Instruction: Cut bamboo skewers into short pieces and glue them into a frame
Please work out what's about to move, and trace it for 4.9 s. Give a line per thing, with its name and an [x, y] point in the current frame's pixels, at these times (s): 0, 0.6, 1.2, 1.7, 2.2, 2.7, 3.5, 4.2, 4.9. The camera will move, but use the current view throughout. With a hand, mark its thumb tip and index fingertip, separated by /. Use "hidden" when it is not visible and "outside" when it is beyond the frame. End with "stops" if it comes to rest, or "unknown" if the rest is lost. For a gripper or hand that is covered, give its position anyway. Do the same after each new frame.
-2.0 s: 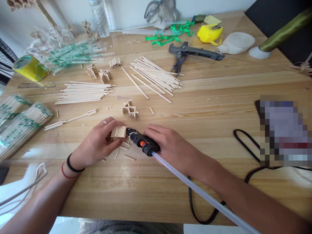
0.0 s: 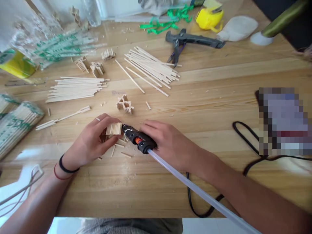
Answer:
black hot glue gun: [140, 140] [139, 138] [138, 137] [139, 137] [139, 137] [138, 137] [140, 135] [154, 125] [150, 129]
small frame of glued bamboo pieces: [113, 129] [112, 129] [112, 130] [112, 130] [113, 130] [112, 129] [110, 127] [106, 127] [108, 128]
left hand: [120, 133]/[122, 124] [118, 133]/[122, 124] [118, 132]/[121, 124] [118, 133]/[122, 124] [117, 133]/[122, 124] [118, 132]/[122, 125] [115, 130]/[113, 122] [114, 138]/[106, 121] [117, 139]/[112, 124]
right hand: [147, 142]/[143, 143] [144, 142]/[140, 142] [146, 141]/[141, 141] [145, 141]/[141, 141] [146, 141]/[141, 141] [145, 142]/[141, 141] [142, 140]/[143, 141] [138, 135]/[146, 138] [138, 140]/[139, 144]

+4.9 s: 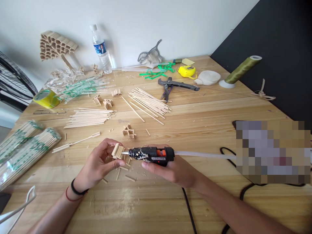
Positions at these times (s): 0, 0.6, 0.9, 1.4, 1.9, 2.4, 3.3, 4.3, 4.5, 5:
left hand: [125, 162]/[121, 149] [124, 159]/[119, 148] [124, 159]/[119, 148] [124, 158]/[119, 147] [124, 159]/[120, 148] [122, 155]/[121, 147] [126, 157]/[122, 148] stops
right hand: [142, 164]/[143, 168] [143, 166]/[142, 168] [142, 165]/[143, 168] [143, 165]/[149, 171] [145, 165]/[150, 171] [142, 159]/[143, 163] [142, 158]/[141, 160] [142, 160]/[139, 162] [142, 161]/[140, 161] [141, 161]/[142, 165]

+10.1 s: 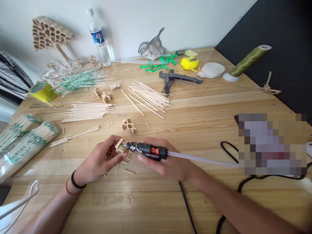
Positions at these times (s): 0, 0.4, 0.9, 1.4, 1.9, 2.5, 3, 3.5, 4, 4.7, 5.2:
right hand: [139, 155]/[137, 154] [140, 156]/[139, 159] [139, 157]/[144, 162] [140, 157]/[147, 163] [141, 158]/[147, 163] [139, 157]/[147, 162] [139, 158]/[147, 162] [139, 158]/[148, 162] [138, 158]/[148, 162] [139, 158]/[143, 163] [139, 158]/[142, 162]

